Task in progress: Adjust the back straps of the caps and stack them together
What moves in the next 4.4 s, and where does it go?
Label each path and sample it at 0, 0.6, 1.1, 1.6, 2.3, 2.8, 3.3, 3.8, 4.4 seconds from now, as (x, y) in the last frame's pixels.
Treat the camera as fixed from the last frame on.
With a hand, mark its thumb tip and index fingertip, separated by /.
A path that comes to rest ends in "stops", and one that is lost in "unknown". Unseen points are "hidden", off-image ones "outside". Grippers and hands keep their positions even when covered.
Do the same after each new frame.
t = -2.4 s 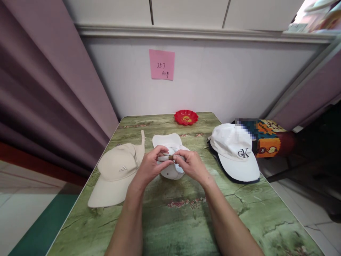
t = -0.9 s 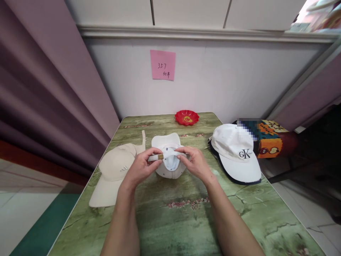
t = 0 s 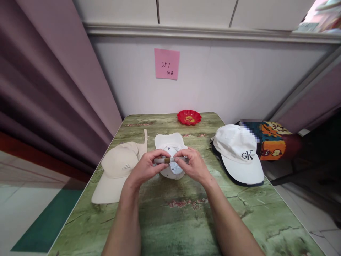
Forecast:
left hand: (169, 165)/(170, 158) (167, 164)/(168, 155) (166, 161)/(166, 159) (163, 161)/(164, 159) (172, 167)/(170, 158) (173, 167)/(170, 159) (172, 168)/(170, 160) (169, 165)/(167, 162) (167, 161)/(165, 161)
right hand: (175, 159)/(174, 162) (177, 159)/(175, 156) (179, 158)/(177, 160) (182, 159)/(180, 161) (174, 161)/(174, 163) (174, 161)/(174, 164) (174, 162)/(174, 165) (182, 162)/(182, 164) (182, 165)/(182, 160)

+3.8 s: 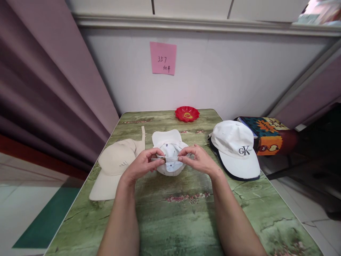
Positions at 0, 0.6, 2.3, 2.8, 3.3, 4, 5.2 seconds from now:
white cap with small dark pony logo: (169, 152) (169, 152) (176, 211) (170, 210) (196, 177) (236, 137) (236, 137)
right hand: (179, 158)/(179, 160) (179, 162)/(179, 157) (195, 155)/(186, 152) (222, 199)/(187, 204) (242, 185)/(230, 174) (257, 152)/(256, 148) (229, 154)/(255, 149)

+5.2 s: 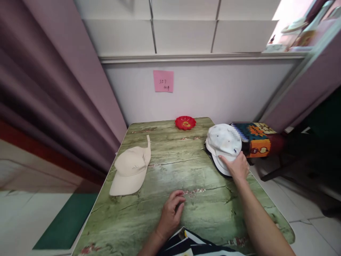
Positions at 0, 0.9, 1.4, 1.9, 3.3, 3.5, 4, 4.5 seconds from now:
beige baseball cap: (131, 169) (133, 168) (172, 169) (175, 182) (177, 160) stops
left hand: (182, 204)/(186, 203) (124, 160)/(118, 160) (159, 164)/(158, 165) (161, 163)/(161, 163) unknown
right hand: (220, 155)/(241, 150) (194, 170)/(194, 164) (187, 159)/(186, 159) (184, 160)/(184, 162) (190, 175)/(187, 174) (190, 173)/(185, 169) (181, 169)/(180, 174) (195, 180)/(186, 179)

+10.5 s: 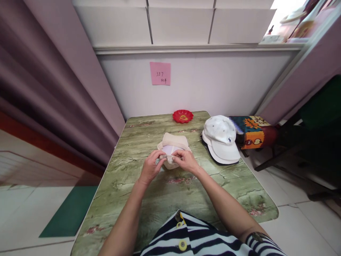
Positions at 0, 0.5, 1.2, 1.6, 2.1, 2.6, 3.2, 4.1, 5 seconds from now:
beige baseball cap: (174, 149) (174, 149) (175, 151) (176, 151) (176, 162) (176, 166) (177, 168) (181, 174) (171, 215)
left hand: (165, 159)/(166, 156) (165, 159)/(167, 156) (162, 154)/(164, 150) (171, 165)/(171, 160) (173, 174)/(170, 169) (172, 177)/(170, 177) (171, 182)/(169, 178) (171, 181)/(171, 180) unknown
right hand: (173, 158)/(172, 159) (174, 158)/(172, 158) (189, 157)/(187, 155) (186, 165)/(184, 165) (185, 168)/(183, 161) (185, 169)/(184, 171) (187, 183)/(184, 170) (190, 192)/(185, 181) (190, 162)/(180, 163)

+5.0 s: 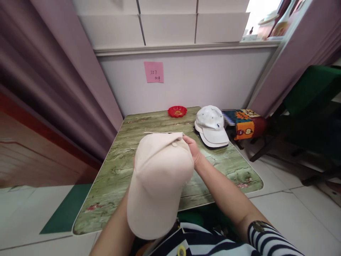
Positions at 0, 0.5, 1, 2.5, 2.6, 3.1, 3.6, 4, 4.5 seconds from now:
beige baseball cap: (160, 181) (160, 164) (160, 151) (221, 83) (219, 86) (211, 110) (212, 120) (212, 123) (212, 124)
right hand: (176, 138)/(168, 140) (181, 145)/(169, 147) (185, 152)/(178, 152) (237, 96)/(234, 92) (235, 95)/(233, 92) (225, 117)/(225, 114) (224, 132)/(225, 131) (222, 134)/(225, 136) (222, 139)/(230, 140)

